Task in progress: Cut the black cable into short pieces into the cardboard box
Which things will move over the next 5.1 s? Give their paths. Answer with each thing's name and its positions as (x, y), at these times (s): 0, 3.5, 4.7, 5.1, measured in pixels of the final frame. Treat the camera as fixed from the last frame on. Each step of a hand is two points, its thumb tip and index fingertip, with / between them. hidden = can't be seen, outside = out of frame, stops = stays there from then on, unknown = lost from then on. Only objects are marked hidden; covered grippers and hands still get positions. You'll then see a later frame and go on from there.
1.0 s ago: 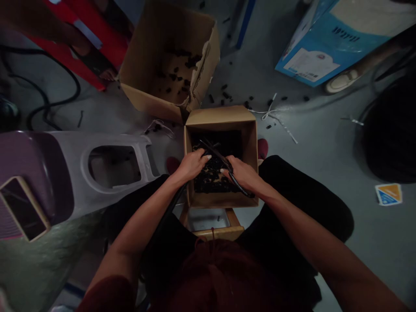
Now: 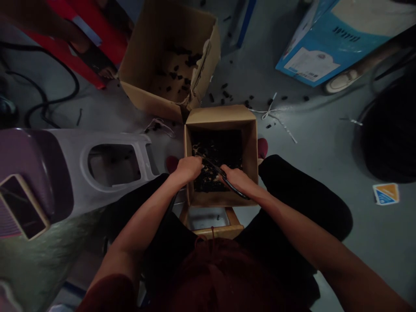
black scissors: (221, 173) (233, 233) (232, 244) (231, 242)
long black cable: (177, 196) (220, 250) (200, 253) (205, 249)
left hand: (202, 166)/(200, 165) (218, 261)/(224, 249) (206, 244)/(209, 227) (212, 242)/(213, 230)
right hand: (219, 177)/(222, 174) (224, 249)/(226, 226) (223, 257)/(225, 233) (224, 256)/(224, 232)

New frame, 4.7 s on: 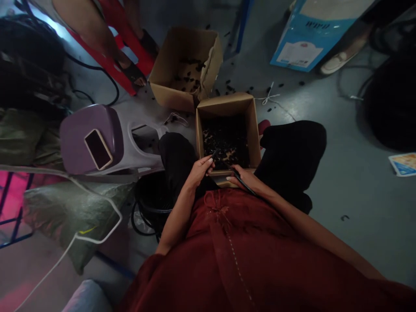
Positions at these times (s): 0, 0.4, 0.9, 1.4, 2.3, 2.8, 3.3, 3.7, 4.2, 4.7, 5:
long black cable: (209, 172) (213, 171) (214, 174) (213, 174) (212, 171) (215, 162) (215, 163) (217, 163) (217, 166) stops
left hand: (213, 160)/(216, 157) (217, 160)/(219, 160) (219, 163)/(218, 170) (219, 163)/(218, 169) (219, 160)/(221, 165) (217, 162)/(218, 163) (217, 162)/(217, 162) (218, 163)/(218, 167) (217, 161)/(217, 167) (218, 162)/(218, 168) (219, 163)/(219, 171)

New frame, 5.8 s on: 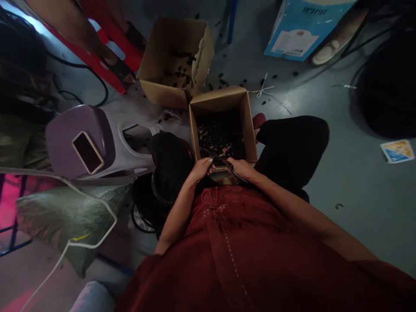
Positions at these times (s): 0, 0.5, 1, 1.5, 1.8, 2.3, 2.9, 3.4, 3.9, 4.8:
black scissors: (229, 165) (229, 152) (225, 150) (229, 146) (232, 144) (226, 156) (226, 162) stops
long black cable: (213, 165) (216, 163) (217, 164) (217, 162) (215, 156) (204, 149) (206, 151) (209, 153) stops
left hand: (214, 159)/(215, 166) (221, 168)/(221, 165) (222, 169)/(220, 171) (218, 169)/(219, 166) (214, 163)/(216, 158) (205, 154)/(206, 149) (207, 155)/(209, 150) (210, 157)/(213, 152) (210, 156)/(213, 154) (210, 154)/(210, 161)
right hand: (228, 169)/(227, 166) (225, 163)/(225, 158) (220, 162)/(219, 154) (221, 156)/(223, 149) (224, 149)/(226, 145) (221, 165)/(222, 159) (220, 169)/(220, 162) (221, 172)/(221, 163) (223, 169)/(222, 165) (226, 168)/(224, 165)

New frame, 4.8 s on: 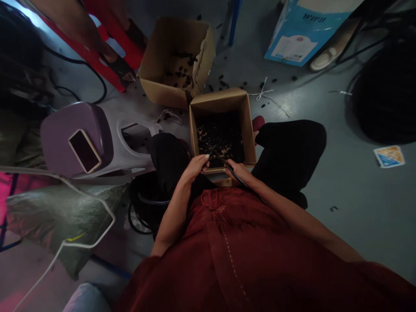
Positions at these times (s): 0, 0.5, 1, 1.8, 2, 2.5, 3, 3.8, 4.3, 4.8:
left hand: (210, 156)/(210, 162) (213, 158)/(212, 164) (213, 158)/(211, 166) (210, 162)/(210, 157) (211, 157)/(212, 150) (210, 157)/(210, 153) (210, 156)/(211, 152) (212, 159)/(215, 155) (212, 156)/(214, 159) (212, 156)/(215, 161)

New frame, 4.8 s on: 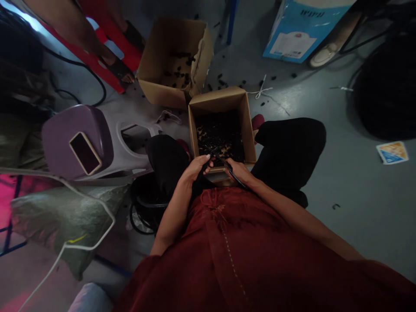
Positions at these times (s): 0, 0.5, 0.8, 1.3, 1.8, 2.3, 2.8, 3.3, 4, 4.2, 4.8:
black scissors: (227, 165) (227, 165) (227, 164) (228, 164) (228, 164) (228, 164) (228, 164) (228, 164) (229, 154) stops
long black cable: (208, 163) (210, 162) (211, 159) (211, 158) (211, 158) (210, 162) (213, 161) (212, 161) (214, 159) (213, 157) (220, 159)
left hand: (211, 156)/(214, 160) (213, 156)/(212, 164) (213, 158)/(214, 160) (213, 159)/(214, 159) (212, 159)/(214, 161) (212, 157)/(212, 163) (213, 160)/(214, 165) (213, 160)/(214, 165) (217, 160)/(218, 161) (217, 160)/(217, 156) (222, 162)/(224, 153)
right hand: (226, 170)/(224, 166) (223, 170)/(222, 164) (223, 170)/(225, 165) (224, 170)/(227, 166) (227, 170)/(227, 166) (227, 169)/(227, 166) (224, 169)/(226, 164) (227, 170)/(227, 166) (227, 162)/(228, 161) stops

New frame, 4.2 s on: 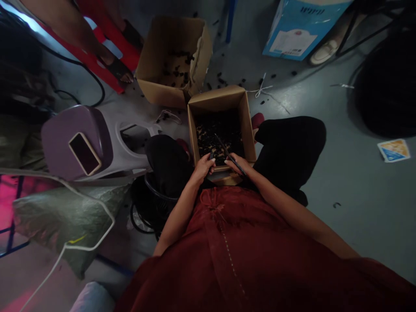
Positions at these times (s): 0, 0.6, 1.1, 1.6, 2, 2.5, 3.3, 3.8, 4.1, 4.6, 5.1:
black scissors: (228, 154) (227, 155) (227, 155) (228, 151) (226, 149) (227, 146) (229, 148) (227, 148) (230, 147) (234, 140) (232, 143)
long black cable: (213, 157) (220, 158) (215, 161) (213, 161) (213, 161) (213, 158) (220, 160) (219, 163) (220, 162) (216, 157) (217, 156)
left hand: (216, 159)/(217, 156) (221, 162)/(223, 153) (217, 156)/(220, 153) (213, 162)/(214, 156) (210, 165)/(212, 160) (211, 166)/(213, 159) (220, 163)/(223, 158) (221, 168)/(224, 165) (221, 168)/(221, 168) (213, 165)/(216, 159) (216, 161)/(216, 158)
right hand: (226, 162)/(226, 160) (225, 161)/(226, 159) (224, 161)/(226, 159) (223, 157)/(224, 154) (221, 156)/(222, 153) (221, 153)/(223, 149) (223, 158)/(224, 151) (220, 160)/(221, 151) (223, 159)/(224, 150) (222, 149)/(226, 143) (224, 150)/(227, 144)

